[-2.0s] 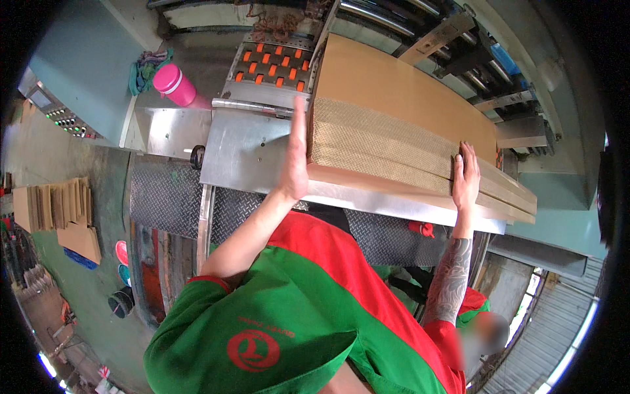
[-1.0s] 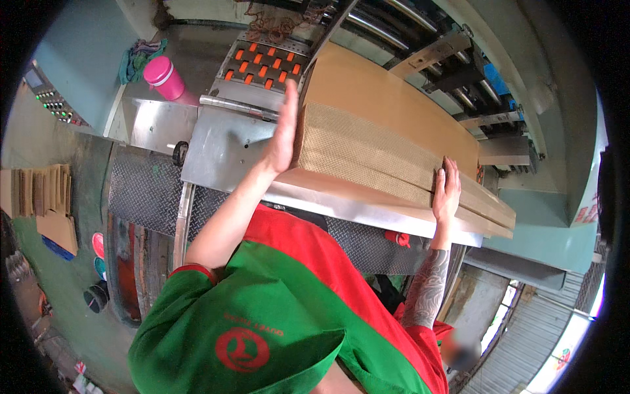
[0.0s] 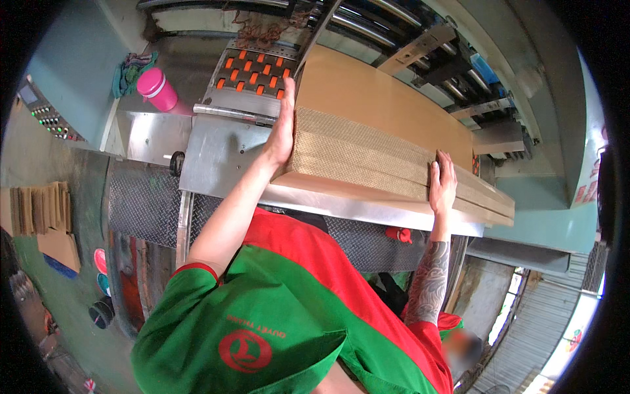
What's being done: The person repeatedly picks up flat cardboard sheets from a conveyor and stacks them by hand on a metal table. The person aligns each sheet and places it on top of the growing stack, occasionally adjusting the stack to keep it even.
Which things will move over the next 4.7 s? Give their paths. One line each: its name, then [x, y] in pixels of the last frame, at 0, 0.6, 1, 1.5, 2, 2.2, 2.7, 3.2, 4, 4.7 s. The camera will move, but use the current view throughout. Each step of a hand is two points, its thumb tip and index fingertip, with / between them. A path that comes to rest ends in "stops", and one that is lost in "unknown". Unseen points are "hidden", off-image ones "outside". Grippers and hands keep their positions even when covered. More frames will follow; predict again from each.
bundle of brown cardboard sheets: [386, 146] [385, 147] [385, 146] [386, 151] [390, 152] [395, 150] [405, 163] [408, 171] [405, 146] [399, 148]
bundle of brown cardboard sheets: [382, 176] [380, 175] [378, 176] [376, 178] [372, 186] [369, 187] [353, 196] [355, 214] [361, 226] [359, 235]
left hand: [275, 97]/[284, 77] [266, 88]/[273, 72] [269, 94]/[279, 73] [307, 156]/[289, 112] [301, 155]/[287, 110] [296, 156]/[283, 114] [275, 158]/[259, 127] [269, 147]/[248, 132] [269, 168]/[253, 149] [276, 128]/[269, 118]
right hand: [436, 164]/[439, 152] [435, 165]/[439, 154] [435, 164]/[439, 153] [433, 163]/[439, 152] [430, 163]/[439, 150] [426, 163]/[435, 149] [417, 171]/[418, 155] [415, 176]/[415, 152] [415, 155]/[423, 133] [422, 147]/[432, 131]

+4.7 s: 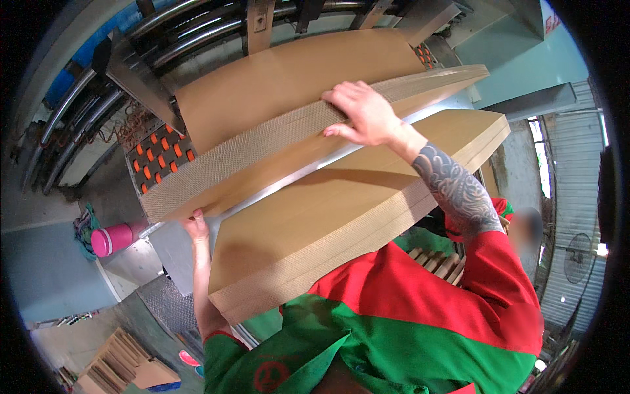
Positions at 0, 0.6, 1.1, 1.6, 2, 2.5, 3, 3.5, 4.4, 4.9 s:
bundle of brown cardboard sheets: [310, 138] [278, 81] [305, 109] [313, 109] [307, 98] [306, 90] [308, 84] [312, 88] [318, 89] [317, 87]
left hand: [198, 211]/[191, 199] [111, 165]/[104, 153] [159, 166]/[162, 175] [203, 193]/[201, 215] [198, 181]/[196, 193] [187, 166]/[187, 172] [184, 172]/[189, 168] [187, 163]/[196, 162] [187, 165]/[194, 163] [187, 182]/[194, 168]
right hand: [322, 134]/[324, 100] [411, 110]/[398, 117] [394, 122]/[381, 125] [398, 112]/[389, 126] [390, 95]/[383, 100] [379, 88]/[373, 96] [375, 88]/[370, 92] [370, 88]/[368, 93] [376, 83]/[367, 89] [385, 83]/[375, 83]

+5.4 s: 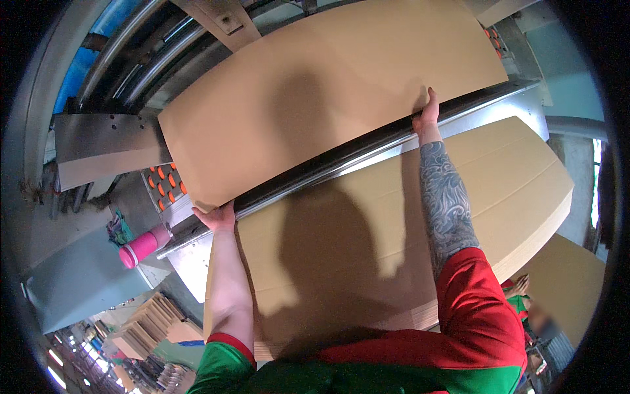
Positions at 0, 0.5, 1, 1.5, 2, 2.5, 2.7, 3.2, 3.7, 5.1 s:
bundle of brown cardboard sheets: [325, 97] [312, 77] stops
bundle of brown cardboard sheets: [379, 236] [379, 236] [390, 216] [370, 194] [328, 208] [322, 230] [341, 231] [345, 219] [340, 205] [316, 215]
bundle of brown cardboard sheets: hidden hidden [562, 292] [562, 292] [562, 292] [562, 292] [562, 292] [562, 292] [386, 227] [336, 251]
left hand: [190, 207]/[200, 186] [217, 206]/[224, 205] [154, 332]/[161, 299] [135, 305]/[134, 267] [149, 296]/[152, 262] [167, 281]/[159, 266] [158, 276]/[156, 259] [150, 275]/[154, 256] [144, 289]/[155, 265] [166, 315]/[169, 284]
right hand: [431, 86]/[419, 85] [398, 106]/[402, 95] [398, 300]/[382, 278] [373, 241]/[377, 178] [405, 231]/[461, 202] [363, 304]/[375, 296] [363, 293]/[371, 285] [396, 302]/[409, 294] [422, 320]/[435, 298] [366, 254]/[375, 232]

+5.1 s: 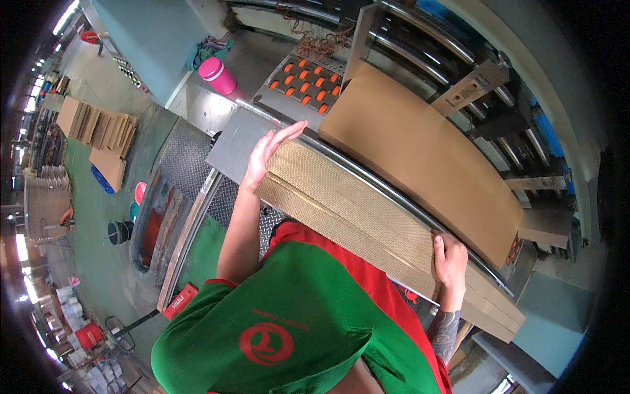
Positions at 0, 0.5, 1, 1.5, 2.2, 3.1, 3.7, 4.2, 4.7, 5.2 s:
bundle of brown cardboard sheets: [389, 209] [384, 208] [388, 196] [390, 197] [396, 188] [400, 187] [390, 185] [401, 184] [397, 181] [402, 188]
bundle of brown cardboard sheets: [372, 236] [369, 232] [373, 223] [376, 219] [386, 214] [390, 214] [358, 204] [392, 210] [383, 205] [388, 211]
left hand: [271, 130]/[302, 125] [276, 131]/[303, 123] [283, 127]/[305, 114] [274, 121]/[307, 111] [271, 112]/[301, 97] [283, 98]/[312, 89] [280, 106]/[312, 100] [258, 107]/[290, 88] [281, 117]/[314, 102] [289, 122]/[307, 103]
right hand: [437, 236]/[436, 235] [416, 255]/[436, 222] [398, 266]/[435, 222] [401, 259]/[442, 216] [407, 253]/[447, 213] [409, 252]/[448, 213] unknown

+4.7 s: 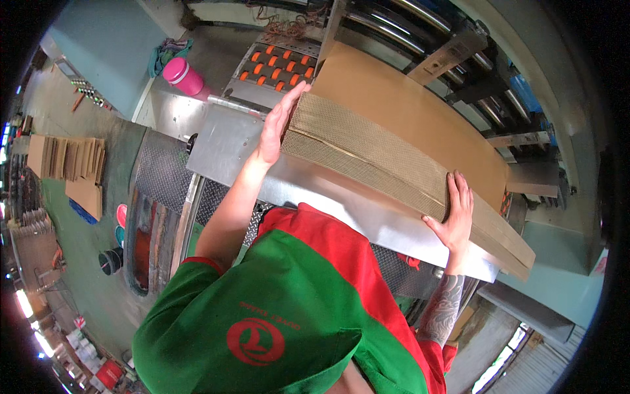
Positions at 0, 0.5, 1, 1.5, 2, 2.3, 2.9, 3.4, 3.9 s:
bundle of brown cardboard sheets: [402, 155] [407, 161] [413, 164] [422, 172] [421, 172] [424, 173] [431, 161] [419, 151] [424, 155]
bundle of brown cardboard sheets: [390, 180] [386, 187] [381, 185] [381, 189] [380, 191] [378, 190] [390, 187] [382, 169] [381, 171]
left hand: [274, 104]/[303, 85] [283, 110]/[295, 87] [282, 104]/[296, 88] [271, 97]/[283, 87] [306, 114]/[280, 88] [307, 113]/[279, 85] [307, 113]/[270, 85] [314, 115]/[283, 104] [299, 116]/[296, 113]
right hand: [421, 218]/[452, 175] [421, 218]/[451, 175] [420, 216]/[451, 169] [436, 185]/[432, 167] [432, 182]/[430, 164] [433, 180]/[427, 162] [437, 170]/[439, 158] [437, 175]/[451, 161] [437, 175]/[452, 162]

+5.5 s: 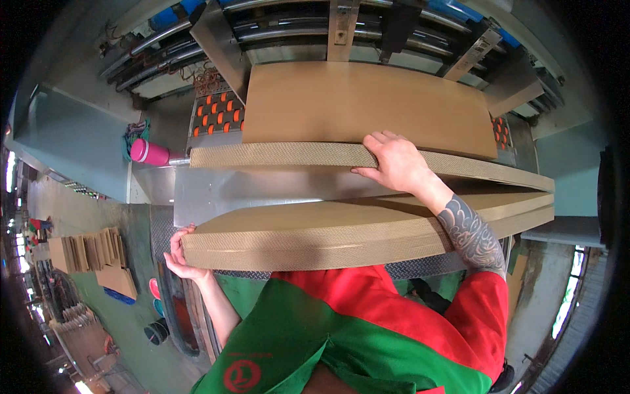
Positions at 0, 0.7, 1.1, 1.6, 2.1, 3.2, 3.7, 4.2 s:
bundle of brown cardboard sheets: [364, 158] [365, 153] [363, 154] [355, 152] [339, 164] [348, 130] [363, 136] [367, 132]
left hand: [164, 255]/[184, 234] [171, 250]/[184, 231] [172, 253]/[183, 232] [181, 218]/[186, 211] [248, 174]/[243, 153] [229, 150]/[223, 138] [241, 151]/[238, 147] [247, 159]/[240, 167]
right hand: [359, 171]/[371, 149] [359, 165]/[371, 143] [357, 167]/[368, 144] [361, 165]/[372, 144] [368, 170]/[375, 145] [422, 166]/[409, 171] [419, 185]/[406, 187] [427, 176]/[414, 183]

